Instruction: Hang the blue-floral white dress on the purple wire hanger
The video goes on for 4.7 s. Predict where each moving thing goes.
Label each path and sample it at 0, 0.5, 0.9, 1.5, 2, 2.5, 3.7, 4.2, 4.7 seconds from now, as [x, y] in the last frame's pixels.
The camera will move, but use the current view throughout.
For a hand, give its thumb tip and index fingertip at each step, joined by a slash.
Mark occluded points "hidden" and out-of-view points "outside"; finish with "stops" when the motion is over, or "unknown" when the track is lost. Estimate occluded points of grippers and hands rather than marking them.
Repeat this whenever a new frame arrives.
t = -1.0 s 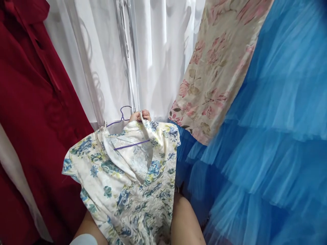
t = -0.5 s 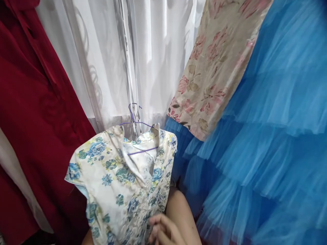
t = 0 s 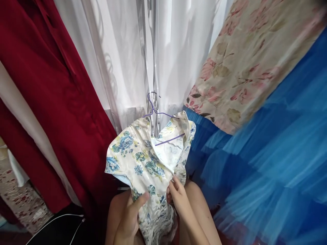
blue-floral white dress: [151, 174] [152, 177] [155, 169] [155, 163] [156, 160] [154, 165] [159, 189] [174, 197] [156, 173]
left hand: [146, 187]/[145, 178] [137, 186]/[126, 178] [164, 209]/[166, 207] [157, 210]/[161, 208] [157, 199]/[162, 200] [151, 126]/[152, 129] [164, 154]/[166, 160] [167, 194]/[165, 197] [138, 158]/[139, 163]
right hand: [165, 181]/[166, 182] [167, 200]/[168, 207] [162, 198]/[165, 211] [162, 132]/[161, 137] [161, 129]/[161, 134] [155, 133]/[158, 137] [168, 164]/[164, 176] [189, 164]/[192, 163] [165, 119]/[167, 123]

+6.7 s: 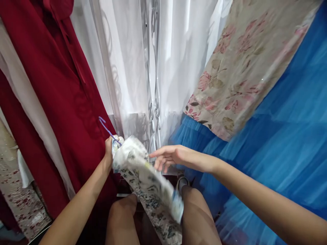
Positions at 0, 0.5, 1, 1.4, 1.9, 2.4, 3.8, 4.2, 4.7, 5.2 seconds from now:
blue-floral white dress: hidden [116, 202] [165, 174] [153, 166] [158, 172] [157, 173] [161, 165] [163, 161] [165, 162] [174, 173]
purple wire hanger: hidden [124, 167] [172, 131] [157, 123] [160, 122] stops
right hand: [172, 149]/[153, 151] [162, 173]/[161, 144] [207, 151]/[206, 136] [191, 140]/[190, 123] [197, 156]/[212, 141] [161, 172]/[162, 182] [166, 133]/[164, 139] [166, 138]/[166, 144] [166, 154]/[168, 161] [191, 167]/[193, 175]

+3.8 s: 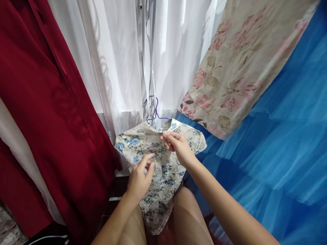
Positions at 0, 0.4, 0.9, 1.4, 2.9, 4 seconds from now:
blue-floral white dress: [158, 170] [160, 166] [161, 165] [170, 175] [166, 195] [153, 168]
left hand: [153, 164]/[155, 155] [157, 131]/[159, 133] [118, 142]/[120, 142] [148, 160]/[149, 161] unknown
right hand: [164, 133]/[161, 140] [163, 138]/[163, 145] [163, 156]/[165, 164] [187, 168]/[190, 176] [197, 161]/[192, 161] [168, 144]/[172, 150]

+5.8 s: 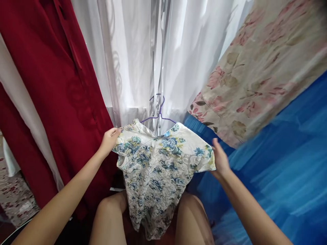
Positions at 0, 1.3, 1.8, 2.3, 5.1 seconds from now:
blue-floral white dress: [157, 174] hidden hidden [141, 175] [150, 169]
purple wire hanger: [160, 122] hidden [148, 126] stops

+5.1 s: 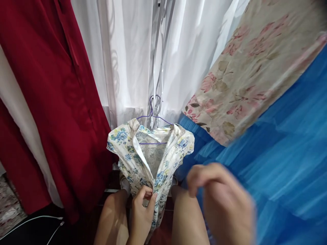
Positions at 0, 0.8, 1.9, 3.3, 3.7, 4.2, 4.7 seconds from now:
blue-floral white dress: [149, 167] [148, 167] [150, 164] [153, 162] [151, 163] [152, 164] [158, 165]
left hand: [155, 194]/[154, 198] [153, 198]/[156, 194] [155, 200]/[156, 203] [154, 124]/[151, 129] [142, 116]/[140, 119] [146, 120]/[143, 123] [128, 144]/[125, 148]

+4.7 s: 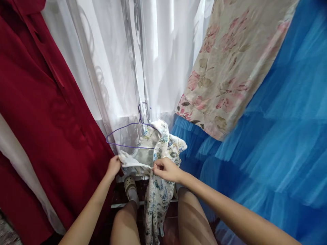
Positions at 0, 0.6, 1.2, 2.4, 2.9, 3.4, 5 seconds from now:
blue-floral white dress: [157, 174] [168, 229] [180, 216] [156, 174] [153, 179] [95, 228] [152, 181]
purple wire hanger: [139, 133] [139, 133] [139, 133] [139, 133] [133, 126] [101, 161] [149, 136]
left hand: [124, 155]/[122, 161] [179, 204]/[177, 203] [165, 211]/[158, 212] [119, 130]/[119, 123] [117, 137]/[121, 132] [130, 147]/[126, 148] [134, 189]/[132, 183]

